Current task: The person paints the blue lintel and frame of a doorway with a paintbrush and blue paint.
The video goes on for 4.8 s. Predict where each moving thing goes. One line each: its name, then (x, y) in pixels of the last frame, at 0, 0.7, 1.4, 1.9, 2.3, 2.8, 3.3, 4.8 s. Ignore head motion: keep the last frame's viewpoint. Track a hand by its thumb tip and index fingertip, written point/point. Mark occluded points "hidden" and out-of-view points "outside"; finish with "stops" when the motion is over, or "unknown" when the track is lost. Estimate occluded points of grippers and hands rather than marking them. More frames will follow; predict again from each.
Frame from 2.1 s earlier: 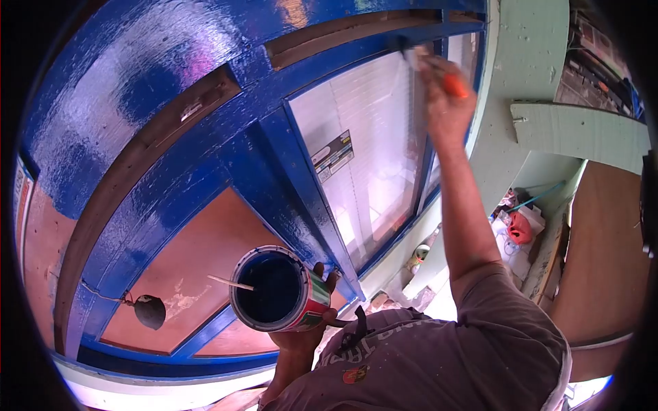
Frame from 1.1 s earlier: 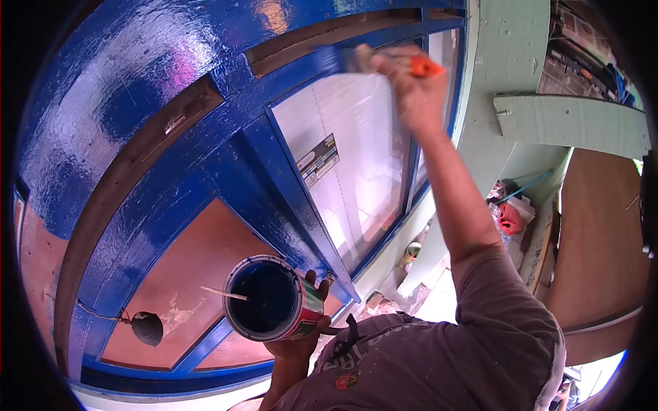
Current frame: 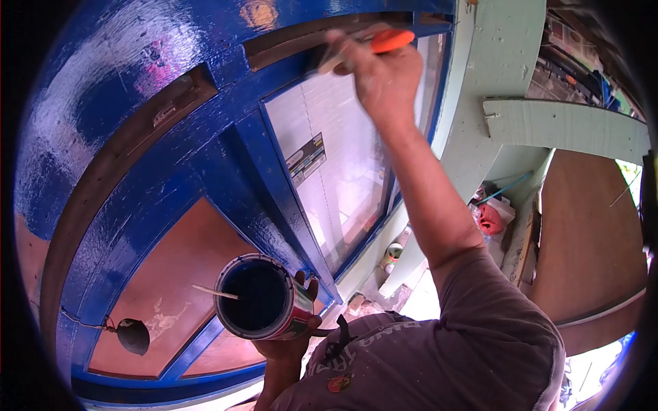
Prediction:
can of blue paint with stir stick: (263, 298) (286, 296) (308, 288) (317, 280) (328, 271) (339, 277) (338, 301) (286, 374)
paintbrush with orange handle: (355, 53) (395, 212) (426, 191) (425, 199) (427, 202) (430, 207) (385, 273) (309, 383)
left hand: (237, 311)/(272, 274) (267, 292)/(300, 260) (296, 268)/(323, 249) (308, 261)/(335, 244) (319, 257)/(346, 238) (331, 260)/(355, 249) (331, 301)/(351, 292) (270, 374)/(285, 369)
right hand: (335, 35)/(341, 46) (386, 210)/(389, 205) (421, 182)/(422, 165) (422, 191)/(425, 169) (422, 195)/(425, 172) (432, 200)/(437, 182) (383, 267)/(384, 254) (286, 372)/(292, 376)

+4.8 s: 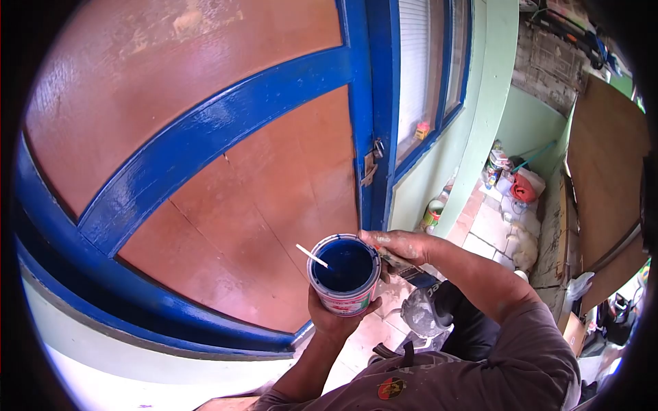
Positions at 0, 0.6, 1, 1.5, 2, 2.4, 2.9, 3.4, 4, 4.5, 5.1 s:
can of blue paint with stir stick: (344, 274) (336, 302) (342, 313) (349, 318) (315, 333) (306, 361) (288, 385) (259, 384) (213, 379) (235, 328) (219, 197)
paintbrush with orange handle: (403, 267) (384, 291) (407, 261) (425, 297) (406, 313) (384, 331) (344, 377) (332, 371) (281, 340) (229, 69) (268, 8)
upturned grey cement-stained bucket: (424, 311) (424, 311) (424, 311) (424, 311) (425, 308) (405, 322) (365, 363) (343, 381) (343, 381) (343, 381) hidden
left hand: (309, 279)/(344, 260) (299, 306)/(335, 285) (329, 318)/(347, 288) (336, 311)/(351, 286) (309, 326)/(327, 308) (297, 352)/(316, 333) (278, 376)/(297, 358) (244, 382)/(269, 368) (191, 377)/(227, 367) (204, 331)/(252, 314) (201, 170)/(252, 153)
right hand: (361, 229)/(361, 266) (350, 258)/(345, 285) (390, 271)/(391, 268) (408, 306)/(409, 296) (388, 315)/(394, 308) (373, 340)/(372, 335) (317, 385)/(314, 382) (302, 365)/(303, 358) (260, 312)/(261, 302) (233, 72)/(211, 46) (219, 35)/(201, 9)

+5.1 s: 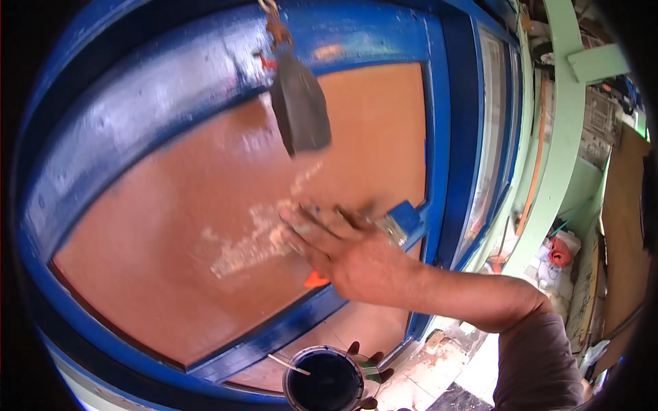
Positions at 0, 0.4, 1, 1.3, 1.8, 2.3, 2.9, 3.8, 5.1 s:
can of blue paint with stir stick: (329, 380) (307, 371) (249, 364) (212, 364) (168, 347) (168, 358) (166, 388) (120, 313) (151, 332)
paintbrush with orange handle: (368, 245) (373, 245) (362, 266) (454, 216) hidden hidden hidden (147, 69) hidden
left hand: (313, 362)/(347, 341) (290, 356)/(330, 328) (202, 354)/(285, 332) (164, 350)/(248, 326) (107, 352)/(220, 314) (96, 343)/(190, 311) (83, 350)/(184, 324) (69, 302)/(148, 256) (105, 323)/(160, 297)
right hand: (321, 270)/(292, 230) (338, 273)/(294, 237) (345, 265)/(325, 234) (430, 224)/(456, 226) unknown

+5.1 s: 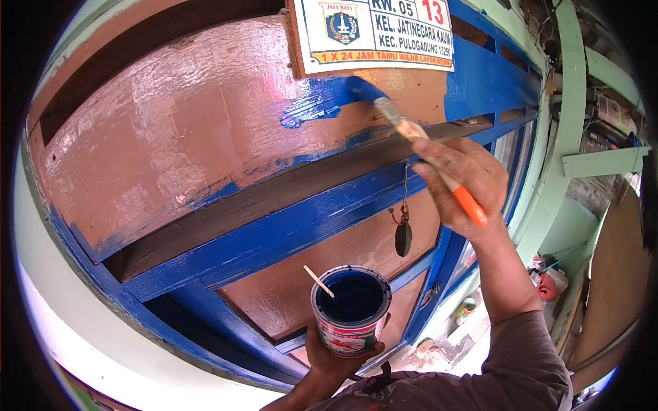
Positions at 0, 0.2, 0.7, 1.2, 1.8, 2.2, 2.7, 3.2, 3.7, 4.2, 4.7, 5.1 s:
can of blue paint with stir stick: (351, 309) (352, 310) (359, 308) (366, 303) (367, 301) (369, 298) (371, 302) (368, 305) (365, 310) (365, 317) (367, 323) (361, 322)
paintbrush with orange handle: (416, 142) (377, 160) (442, 125) (468, 137) (443, 125) (478, 120) (467, 119) (437, 137) (332, 177) (466, 135) (396, 193) (466, 136)
left hand: (310, 313)/(354, 297) (310, 314)/(357, 296) (323, 308)/(368, 293) (331, 303)/(374, 288) (331, 300)/(376, 286) (336, 297)/(378, 286) (362, 309)/(377, 294) (333, 307)/(373, 291) (330, 313)/(370, 295) (332, 320)/(371, 304) (335, 325)/(376, 309) (328, 323)/(371, 307)
right hand: (416, 171)/(416, 149) (386, 195)/(380, 169) (441, 153)/(443, 129) (464, 163)/(466, 143) (444, 151)/(442, 126) (473, 131)/(473, 117) (457, 127)/(458, 113) (437, 159)/(436, 145) (318, 196)/(317, 173) (460, 140)/(461, 125) (369, 196)/(368, 185) (457, 138)/(459, 127)

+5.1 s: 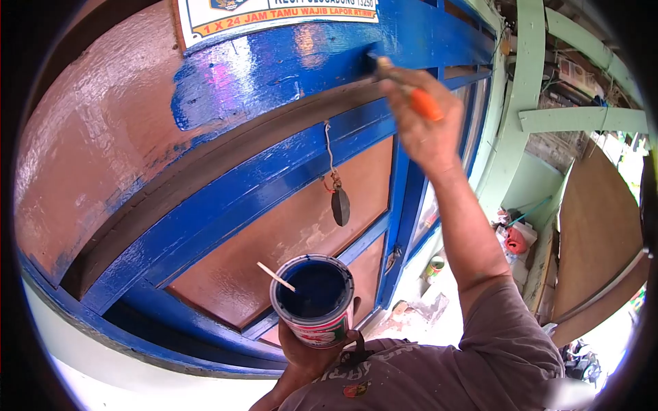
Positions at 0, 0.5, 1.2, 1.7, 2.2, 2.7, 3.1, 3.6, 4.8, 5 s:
can of blue paint with stir stick: (314, 300) (272, 283) (265, 304) (286, 311) (295, 308) (300, 303) (300, 306) (304, 308) (260, 330) (262, 329)
paintbrush with orange handle: (399, 82) (435, 78) (168, 149) hidden (138, 8) (142, 31) (163, 101) (235, 109) (168, 233) (325, 127)
left hand: (278, 305)/(322, 283) (227, 297)/(292, 265) (217, 327)/(255, 295) (231, 331)/(277, 307) (237, 327)/(286, 302) (237, 321)/(286, 292) (239, 317)/(296, 291) (237, 321)/(299, 295) (223, 341)/(265, 311) (222, 339)/(265, 312)
right hand: (389, 85)/(390, 73) (428, 78)/(428, 69) (173, 162)/(170, 103) unknown

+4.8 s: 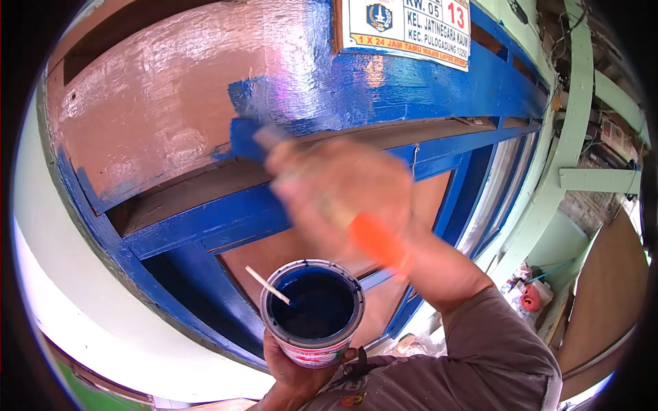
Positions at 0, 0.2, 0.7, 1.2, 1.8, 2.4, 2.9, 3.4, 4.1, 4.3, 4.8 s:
can of blue paint with stir stick: (311, 312) (315, 312) (317, 305) (287, 301) (248, 311) (239, 315) (259, 310) (267, 308) (257, 320) (262, 319) (272, 317)
paintbrush with orange handle: (314, 190) (442, 149) (379, 153) (238, 167) (157, 204) (119, 201) (129, 200) (184, 180) hidden hidden (40, 131)
left hand: (272, 316)/(321, 297) (271, 314)/(322, 297) (267, 307)/(321, 291) (241, 315)/(289, 287) (203, 332)/(242, 297) (193, 337)/(234, 304) (210, 326)/(255, 297) (222, 323)/(261, 298) (211, 342)/(249, 312) (215, 341)/(253, 312) (221, 339)/(262, 310)
right hand: (283, 189)/(283, 183) (418, 129)/(412, 126) (357, 140)/(360, 136) (214, 164)/(210, 149) (138, 194)/(128, 179) (102, 200)/(94, 191) (111, 199)/(95, 188) (176, 176)/(161, 168) unknown

